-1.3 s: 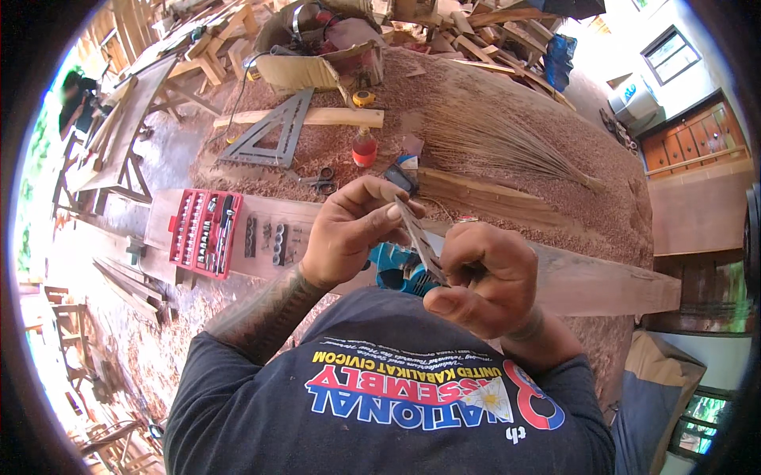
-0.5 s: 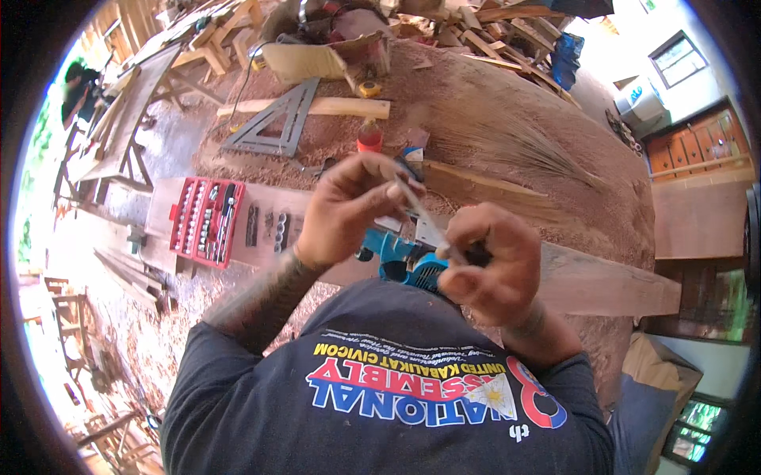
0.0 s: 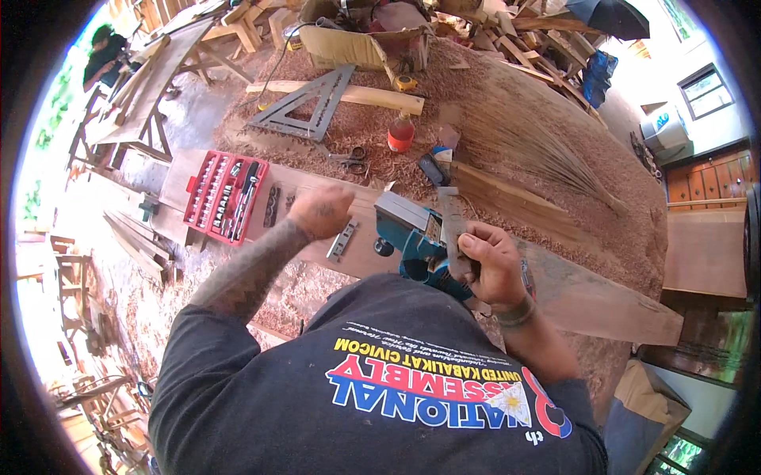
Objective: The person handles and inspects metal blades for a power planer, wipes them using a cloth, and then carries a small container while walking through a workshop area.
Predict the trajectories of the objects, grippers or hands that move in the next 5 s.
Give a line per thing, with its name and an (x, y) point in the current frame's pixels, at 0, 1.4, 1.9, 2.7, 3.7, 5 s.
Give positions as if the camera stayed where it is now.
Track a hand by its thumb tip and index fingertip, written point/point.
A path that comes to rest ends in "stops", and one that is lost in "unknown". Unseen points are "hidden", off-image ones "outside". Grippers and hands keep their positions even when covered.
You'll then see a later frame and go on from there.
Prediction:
slotted metal planer blade: (453, 232) (478, 219) (478, 220) (517, 239) (506, 251) (546, 262)
slotted metal planer blade: (342, 241) (430, 129) (423, 125) (474, 221) (476, 239) (466, 238)
left hand: (352, 216)/(346, 202) (404, 121)/(439, 118) (393, 114)/(429, 117) (467, 210)/(470, 185) (474, 238)/(487, 202) (455, 189)/(513, 227)
right hand: (464, 238)/(458, 252) (484, 225)/(485, 241) (485, 225)/(484, 240) (533, 252)/(507, 274) (504, 277)/(510, 294) (562, 276)/(538, 314)

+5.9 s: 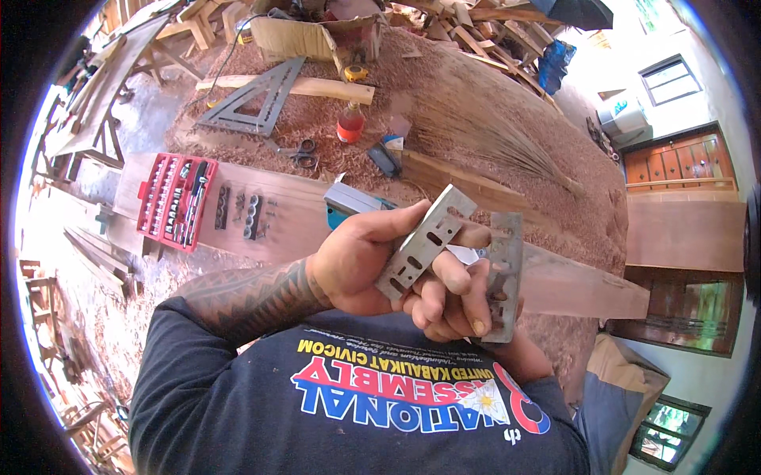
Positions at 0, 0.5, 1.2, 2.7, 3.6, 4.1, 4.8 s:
slotted metal planer blade: (504, 277) (501, 292) (479, 283) (466, 257) (469, 243) (472, 252) (467, 247)
slotted metal planer blade: (426, 243) (427, 256) (416, 247) (402, 205) (393, 196) (395, 201) (405, 216)
left hand: (415, 198)/(477, 240) (419, 209)/(473, 275) (407, 203)/(461, 256) (424, 225)/(430, 221) (416, 215)/(416, 216) (416, 225)/(419, 224) (423, 226)/(431, 233)
right hand: (508, 278)/(483, 331) (496, 289)/(461, 322) (472, 269)/(449, 309) (491, 261)/(467, 304) (511, 291)/(483, 257) (513, 303)/(490, 275) (492, 287)/(485, 272)

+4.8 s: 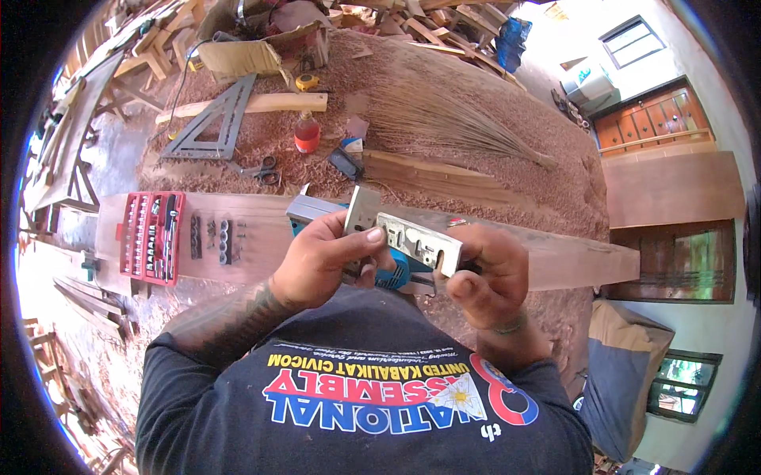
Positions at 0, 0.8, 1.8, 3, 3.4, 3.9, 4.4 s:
slotted metal planer blade: (419, 243) (400, 262) (392, 260) (373, 257) (365, 241) (207, 217) (266, 236)
slotted metal planer blade: (359, 221) (383, 231) (380, 231) (365, 242) (359, 240) (205, 216) (265, 235)
left hand: (377, 228)/(388, 233) (394, 242)/(411, 248) (395, 242)/(414, 243) (349, 206)/(396, 243) (366, 250)/(380, 262) (213, 223)/(209, 222) (270, 243)/(267, 248)
right hand: (448, 281)/(444, 265) (387, 313)/(420, 291) (378, 323)/(412, 296) (408, 234)/(410, 247) (403, 223)/(411, 229) (487, 243)/(484, 243) (480, 249)/(481, 244)

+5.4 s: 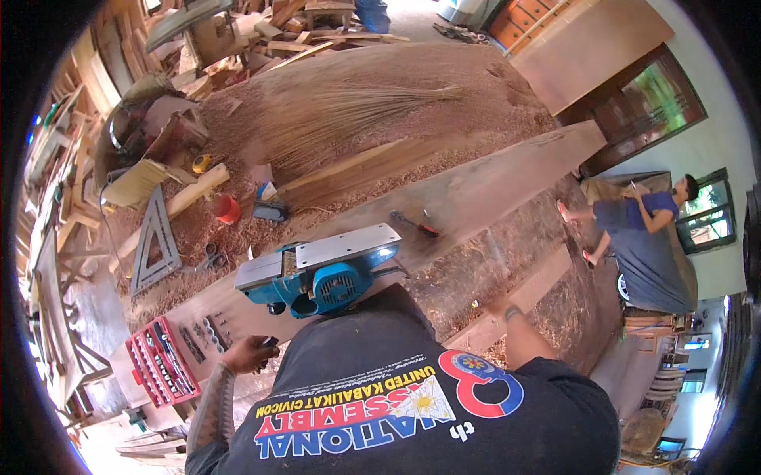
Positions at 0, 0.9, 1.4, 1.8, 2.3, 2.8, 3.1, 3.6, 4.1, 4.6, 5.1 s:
slotted metal planer blade: (269, 343) hidden hidden hidden hidden hidden hidden outside (185, 473) (181, 460) (177, 452)
slotted metal planer blade: (269, 342) hidden hidden hidden hidden hidden hidden outside (185, 472) (181, 460) (177, 452)
left hand: (277, 353)/(277, 349) (335, 430)/(331, 419) (377, 451)/(382, 452) (370, 463)/(366, 460) outside outside outside outside (187, 471)/(189, 474) (185, 459)/(185, 461) (183, 454)/(182, 453)
right hand: (483, 310)/(483, 303) (426, 269)/(427, 267) (352, 308)/(353, 303) (315, 355)/(314, 348) (245, 394)/(244, 385) (198, 424)/(198, 415) (195, 421)/(197, 411) (173, 414)/(176, 410) (172, 396)/(178, 392) (206, 319)/(210, 332) (230, 295)/(231, 306)

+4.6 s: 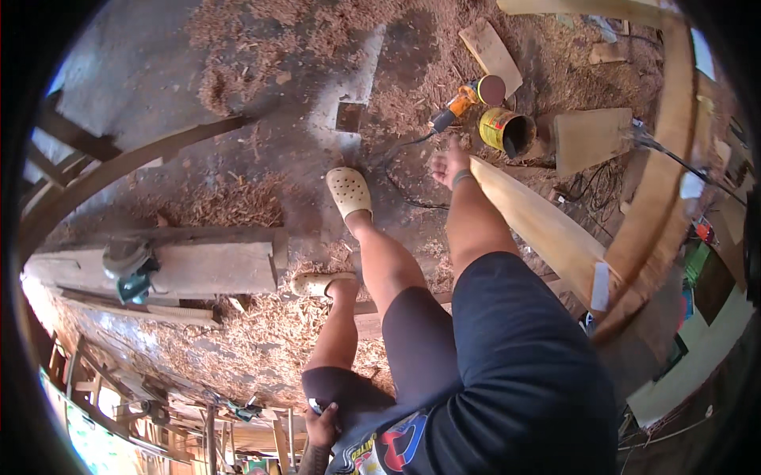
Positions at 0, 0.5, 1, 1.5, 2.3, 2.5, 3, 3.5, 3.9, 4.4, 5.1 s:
slotted metal planer blade: (315, 406) (291, 386) (298, 396) (313, 404) (308, 450) (332, 452) (357, 424) hidden hidden hidden (113, 403)
slotted metal planer blade: (314, 405) (290, 384) (297, 395) (311, 403) (306, 450) (330, 452) (356, 424) hidden hidden hidden (113, 403)
yellow can with a sharpening stone: (507, 132) (509, 131) (479, 125) (461, 172) (220, 390) (206, 399) (204, 373) (148, 413) (136, 424) (114, 402) (75, 391)
left hand: (333, 405)/(326, 404) (312, 388)/(303, 383) (315, 395)/(308, 393) (329, 403)/(326, 403) (316, 446)/(314, 445) (337, 447)/(336, 447) (364, 424)/(361, 418) (318, 427)/(315, 424) (241, 442)/(243, 440) (201, 446)/(202, 445) (117, 405)/(115, 402)
right hand: (452, 135)/(433, 154) (502, 133)/(475, 136) (477, 142)/(473, 139) (448, 188)/(444, 185) (266, 358)/(279, 359) (232, 364)/(245, 361) (231, 350)/(234, 348) (165, 401)/(168, 398) (143, 410)/(147, 411) (123, 394)/(125, 394) (88, 392)/(90, 394)

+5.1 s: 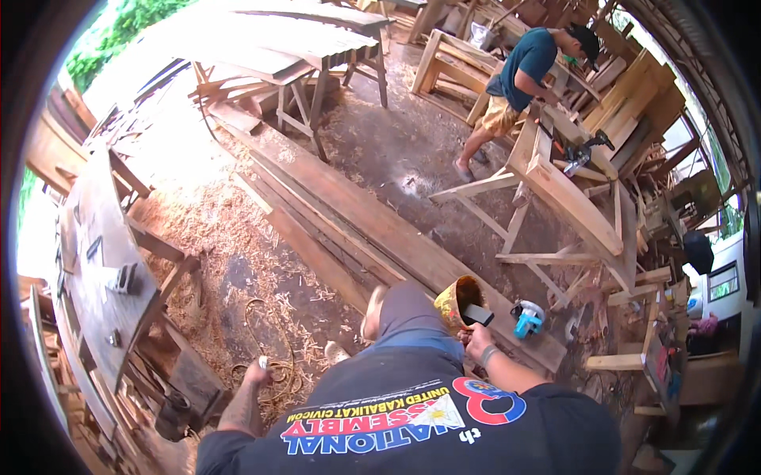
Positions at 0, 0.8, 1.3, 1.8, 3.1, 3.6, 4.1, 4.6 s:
slotted metal planer blade: (263, 362) (306, 202) (346, 165) (386, 108) outside outside outside outside
slotted metal planer blade: (262, 361) (305, 201) (346, 164) (385, 107) outside outside outside outside
yellow can with a sharpening stone: (460, 304) (466, 259) (460, 170) (460, 111) (440, 45) (427, 23) outside outside
left hand: (272, 371)/(268, 366) (311, 213)/(307, 210) (352, 171)/(348, 172) (389, 112)/(386, 114) outside outside outside outside
right hand: (467, 326)/(462, 329) (474, 280)/(472, 281) (470, 184)/(468, 188) (466, 122)/(464, 123) (450, 49)/(448, 51) (436, 26)/(434, 27) (425, 1)/(424, 2) outside

